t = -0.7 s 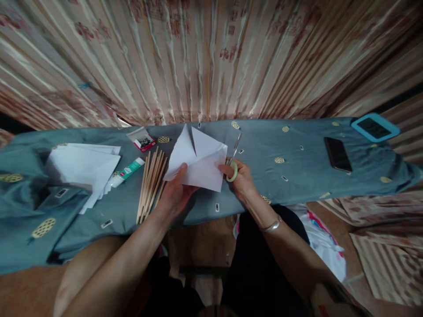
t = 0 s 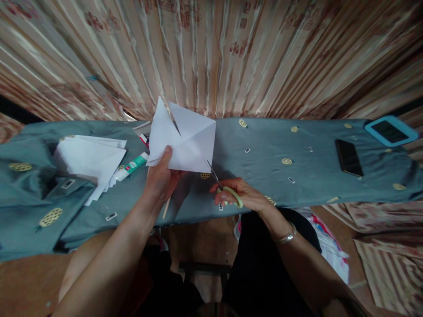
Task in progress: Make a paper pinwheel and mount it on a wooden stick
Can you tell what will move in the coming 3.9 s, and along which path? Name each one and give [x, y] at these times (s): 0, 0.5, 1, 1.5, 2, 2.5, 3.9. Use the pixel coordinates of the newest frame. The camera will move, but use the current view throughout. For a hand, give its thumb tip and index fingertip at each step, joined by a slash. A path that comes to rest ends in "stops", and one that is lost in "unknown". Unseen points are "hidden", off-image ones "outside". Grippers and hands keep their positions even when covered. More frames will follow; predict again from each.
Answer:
white paper square with diagonal slits: [184, 140] [187, 143] [188, 144] [187, 143] [186, 144] [190, 145] [192, 148]
left hand: [170, 146]/[169, 137] [175, 148]/[174, 139] [175, 149]/[173, 140] [174, 149]/[174, 140] [172, 149]/[173, 139] [176, 151]/[178, 143] [180, 153]/[181, 145]

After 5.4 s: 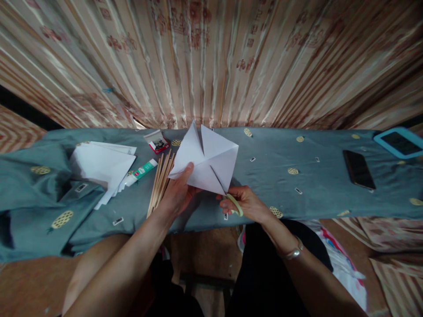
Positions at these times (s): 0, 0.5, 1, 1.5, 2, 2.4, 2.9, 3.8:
white paper square with diagonal slits: [205, 159] [206, 161] [206, 162] [205, 160] [205, 160] [197, 155] [214, 174] [218, 159]
green-handled scissors: [225, 192] [225, 191] [224, 191] [224, 192] [224, 192] [225, 194] [264, 164] [249, 166]
left hand: [194, 164]/[194, 160] [195, 166]/[195, 160] [195, 165]/[194, 159] [195, 164]/[195, 160] [193, 164]/[194, 160] [186, 159]/[185, 152] [203, 170]/[202, 168] [208, 172]/[211, 172]
right hand: [217, 209]/[217, 203] [217, 208]/[217, 204] [216, 208]/[217, 203] [216, 207]/[216, 202] [216, 205]/[216, 201] [221, 208]/[220, 206] [253, 173]/[250, 168] [234, 170]/[238, 166]

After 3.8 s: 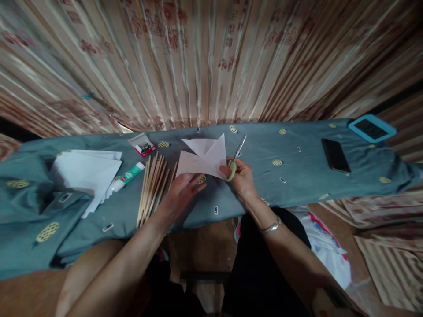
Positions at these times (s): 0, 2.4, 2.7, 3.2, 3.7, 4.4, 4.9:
white paper square with diagonal slits: [202, 158] [181, 157] [179, 156] [178, 156] [180, 157] [185, 159] [187, 161]
green-handled scissors: [233, 161] [213, 194] [212, 193] stops
left hand: [191, 171]/[196, 171] [184, 165]/[177, 156] [184, 166]/[176, 155] [183, 166]/[172, 152] [184, 167]/[176, 155] [186, 169]/[179, 159] [190, 172]/[183, 162]
right hand: [218, 167]/[224, 162] [204, 204]/[208, 207] [204, 205]/[208, 207] [203, 207]/[207, 207] [204, 206]/[208, 205] stops

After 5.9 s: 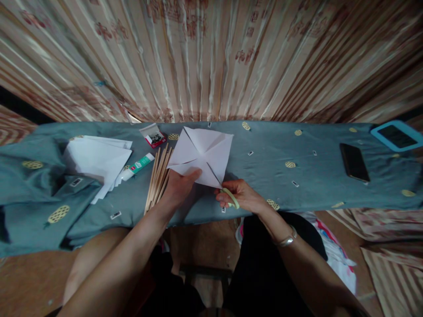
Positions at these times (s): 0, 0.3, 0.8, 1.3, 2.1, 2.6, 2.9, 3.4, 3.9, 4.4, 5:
white paper square with diagonal slits: [202, 157] [202, 157] [203, 158] [203, 158] [204, 158] [221, 169] [219, 168] [218, 167] [216, 167] stops
green-handled scissors: [221, 186] [221, 186] [221, 186] [221, 185] [229, 191] [266, 167] stops
left hand: [204, 169]/[197, 153] [203, 169]/[197, 153] [204, 171]/[199, 155] [204, 170]/[197, 153] [205, 170]/[200, 156] [219, 179]/[215, 166] [213, 177]/[208, 165] [217, 187]/[223, 175] stops
right hand: [214, 199]/[216, 199] [213, 201]/[216, 198] [213, 203]/[217, 198] [212, 203]/[219, 198] [224, 208]/[225, 201] [265, 175]/[274, 164] [267, 174]/[269, 171] [229, 174]/[221, 169] [232, 173]/[226, 167] [233, 167]/[226, 159] [215, 158]/[207, 154]

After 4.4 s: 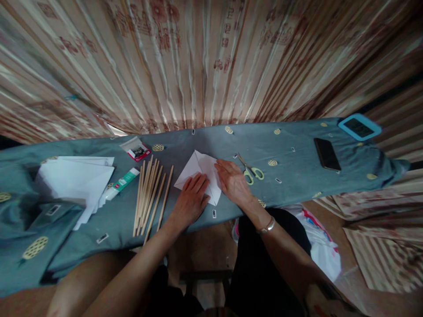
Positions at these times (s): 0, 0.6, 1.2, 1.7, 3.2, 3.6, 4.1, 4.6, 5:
green and white glue stick: [124, 180] [124, 180] [124, 180] [124, 180] [192, 190] [187, 186] [207, 160] [208, 162] [207, 164]
white glue stick cap: [110, 192] [110, 192] [110, 192] [110, 192] [184, 203] [178, 200] [154, 188] [128, 189] [133, 185]
left hand: [208, 196]/[209, 182] [208, 196]/[209, 182] [208, 197]/[209, 181] [195, 194]/[197, 178] [192, 199]/[193, 191] [184, 197]/[187, 192] [163, 184]/[163, 177] [132, 187]/[137, 174] [132, 190]/[136, 179]
right hand: [220, 173]/[212, 166] [202, 165]/[194, 162] [212, 169]/[205, 160] [210, 177]/[205, 169] [194, 190]/[187, 188] [184, 190]/[180, 185] [207, 158]/[202, 161] stops

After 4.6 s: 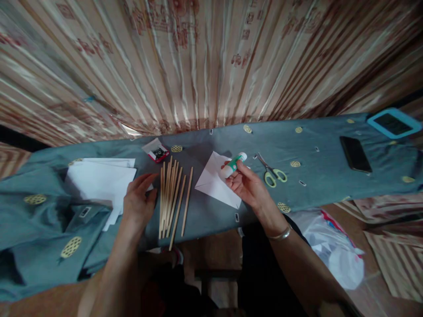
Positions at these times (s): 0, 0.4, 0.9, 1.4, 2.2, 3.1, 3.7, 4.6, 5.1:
green and white glue stick: [233, 165] [233, 167] [241, 164] [249, 165] [236, 169] [232, 169] [230, 169] [229, 171] [230, 173]
left hand: [154, 188]/[157, 175] [153, 191]/[156, 180] [198, 193]/[206, 184] [229, 207]/[232, 191] stops
right hand: [235, 160]/[229, 164] [236, 161]/[229, 165] [242, 159]/[234, 163] [242, 166]/[244, 167] [229, 175]/[231, 172] [226, 175]/[230, 173] [224, 175]/[228, 173] [223, 178]/[226, 174] [224, 179]/[227, 176]

